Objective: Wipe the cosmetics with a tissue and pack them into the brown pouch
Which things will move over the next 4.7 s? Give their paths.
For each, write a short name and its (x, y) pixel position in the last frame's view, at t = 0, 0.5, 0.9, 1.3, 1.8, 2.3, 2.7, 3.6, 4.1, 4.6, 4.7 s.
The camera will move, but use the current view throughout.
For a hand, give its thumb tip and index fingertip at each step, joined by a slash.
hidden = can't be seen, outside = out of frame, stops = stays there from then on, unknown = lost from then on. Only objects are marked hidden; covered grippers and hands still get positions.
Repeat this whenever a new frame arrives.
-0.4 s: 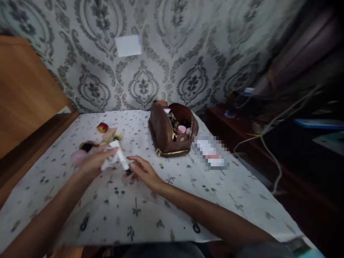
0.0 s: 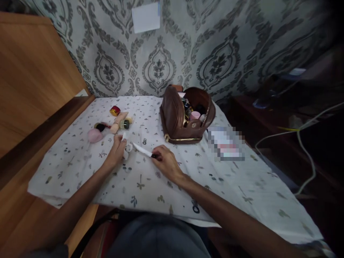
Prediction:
crumpled white tissue: (127, 147) (147, 156) (129, 145) (149, 151) (127, 146) (128, 146) (128, 146) (147, 158) (132, 150) (150, 157) (149, 156)
white tube with black cap: (144, 151) (143, 151) (144, 153) (145, 155) (140, 155) (144, 160) (139, 160) (145, 159) (140, 158) (143, 158) (144, 158)
left hand: (124, 139)/(125, 138) (145, 160)/(153, 156) (129, 148)/(135, 144) (146, 157)/(154, 148) (126, 147)/(129, 146) (138, 156)/(142, 159) (126, 150)/(132, 145) (138, 164)/(149, 157) (131, 154)/(136, 150) (144, 161)/(152, 158) (139, 158)/(145, 155)
right hand: (153, 158)/(151, 156) (154, 158)/(153, 159) (153, 159)/(153, 160) (153, 161)/(151, 161) (149, 163)/(150, 162) (151, 164)/(150, 164) (151, 163)/(149, 164) (151, 162)/(148, 162) (149, 164)/(146, 160) (151, 162)/(150, 162) (151, 161)/(151, 162)

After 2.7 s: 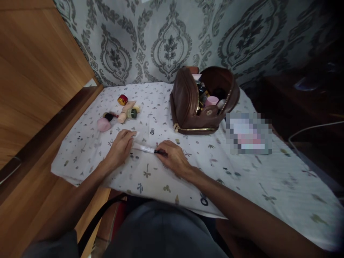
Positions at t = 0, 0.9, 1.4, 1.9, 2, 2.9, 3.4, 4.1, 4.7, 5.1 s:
crumpled white tissue: (135, 135) (154, 148) (139, 140) (157, 146) (156, 145) (148, 140) (150, 143) (150, 140) (143, 134) (142, 129)
white tube with black cap: (146, 149) (153, 149) (147, 147) (150, 147) (151, 148) (152, 145) (153, 146) (155, 145) (153, 142) (152, 133)
left hand: (133, 139)/(139, 134) (145, 153)/(156, 147) (138, 143)/(143, 139) (151, 151)/(159, 148) (146, 147)/(153, 144) (145, 141)/(151, 138) (145, 148)/(153, 140) (144, 146)/(155, 138) (143, 140)/(150, 131) (141, 121)/(146, 124)
right hand: (158, 153)/(156, 153) (158, 151)/(156, 152) (156, 154)/(153, 150) (158, 151)/(158, 152) (158, 151)/(158, 152) (158, 150)/(158, 150) (158, 149)/(158, 150) (159, 149)/(159, 148) (159, 144)/(157, 144) (159, 143)/(158, 140)

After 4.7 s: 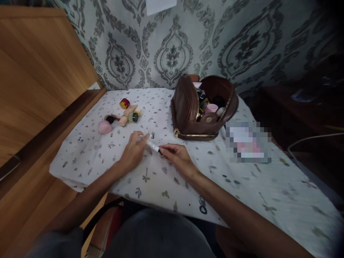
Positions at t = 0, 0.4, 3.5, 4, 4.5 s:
crumpled white tissue: (143, 138) (142, 133) hidden (154, 138) (155, 136)
white tube with black cap: (153, 146) (153, 137) hidden hidden hidden
left hand: (143, 144)/(151, 136) (142, 126)/(146, 128) unknown
right hand: (159, 148)/(157, 149) (159, 147)/(158, 145) (196, 79)/(190, 82) (198, 79)/(188, 84) (205, 67)/(201, 69)

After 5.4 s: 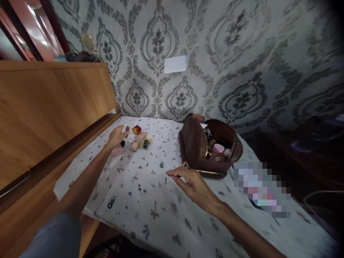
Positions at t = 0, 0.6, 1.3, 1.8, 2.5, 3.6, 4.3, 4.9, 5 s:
crumpled white tissue: (125, 130) (150, 168) (169, 185) (151, 170) (170, 185) (171, 185) (158, 168) (161, 170) (159, 168)
pink lip gloss tube with dark red cap: (127, 129) (167, 179) (173, 186) (166, 181) (172, 184) (168, 179) (168, 181) (169, 179) (168, 177)
left hand: (132, 132)/(131, 133) (146, 163)/(150, 161) (167, 186)/(172, 183) (149, 173)/(155, 170) (163, 189)/(176, 182) (162, 189)/(173, 182) (153, 171)/(161, 167) (154, 175)/(164, 169) (153, 172)/(162, 166)
right hand: (172, 176)/(165, 176) (170, 186)/(169, 183) (172, 188)/(172, 188) (170, 186)/(170, 187) (173, 187)/(168, 183) (174, 187)/(172, 185) (171, 186)/(167, 180) (172, 185)/(171, 184) (173, 184)/(171, 180)

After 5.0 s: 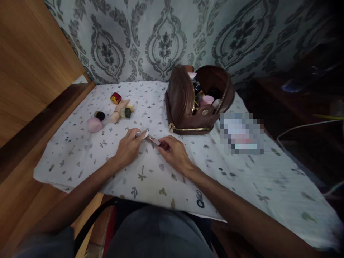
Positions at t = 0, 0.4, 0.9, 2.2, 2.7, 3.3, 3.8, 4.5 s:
crumpled white tissue: (143, 135) (144, 132) (148, 134) (148, 131) (157, 141) (149, 131) (162, 144) (165, 139)
pink lip gloss tube with dark red cap: (155, 141) (155, 142) (158, 141) (157, 142) (160, 140) (158, 141) (160, 139) (162, 129)
left hand: (137, 139)/(147, 132) (139, 136)/(147, 131) (141, 140)/(150, 131) (142, 138)/(152, 129) (149, 147)/(160, 139) (142, 137)/(153, 129) (152, 150)/(164, 140) (164, 145)/(174, 137)
right hand: (158, 147)/(156, 144) (158, 146)/(154, 141) (159, 146)/(156, 144) (158, 147)/(157, 144) (162, 145)/(160, 146) (159, 146)/(157, 142) (164, 143)/(161, 144) (162, 138)/(166, 139)

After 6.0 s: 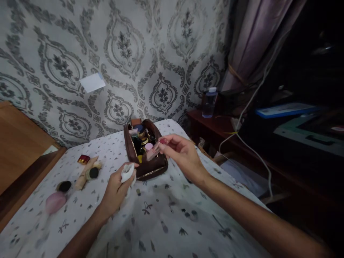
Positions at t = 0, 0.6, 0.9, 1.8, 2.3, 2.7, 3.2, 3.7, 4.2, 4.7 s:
crumpled white tissue: (128, 176) (142, 173) (140, 173) (136, 170) (135, 171) (135, 170) (116, 178) (111, 188) (112, 186) (70, 174)
pink lip gloss tube with dark red cap: (155, 150) (147, 136) (144, 135) (139, 149) hidden hidden hidden hidden hidden hidden
left hand: (135, 169)/(138, 167) (126, 176)/(141, 156) (125, 176)/(140, 157) (135, 169)/(139, 155) (134, 169)/(138, 157) (133, 169)/(138, 155) (113, 178)/(119, 164) (108, 191)/(113, 179) (106, 191)/(113, 180) (72, 174)/(78, 172)
right hand: (157, 144)/(159, 143) (147, 137)/(143, 134) (145, 137)/(141, 135) (139, 152)/(139, 154) (140, 156)/(144, 161) (140, 155)/(144, 160) (145, 148)/(142, 152) (147, 159)/(144, 160) (144, 159)/(143, 158) (130, 174)/(127, 175)

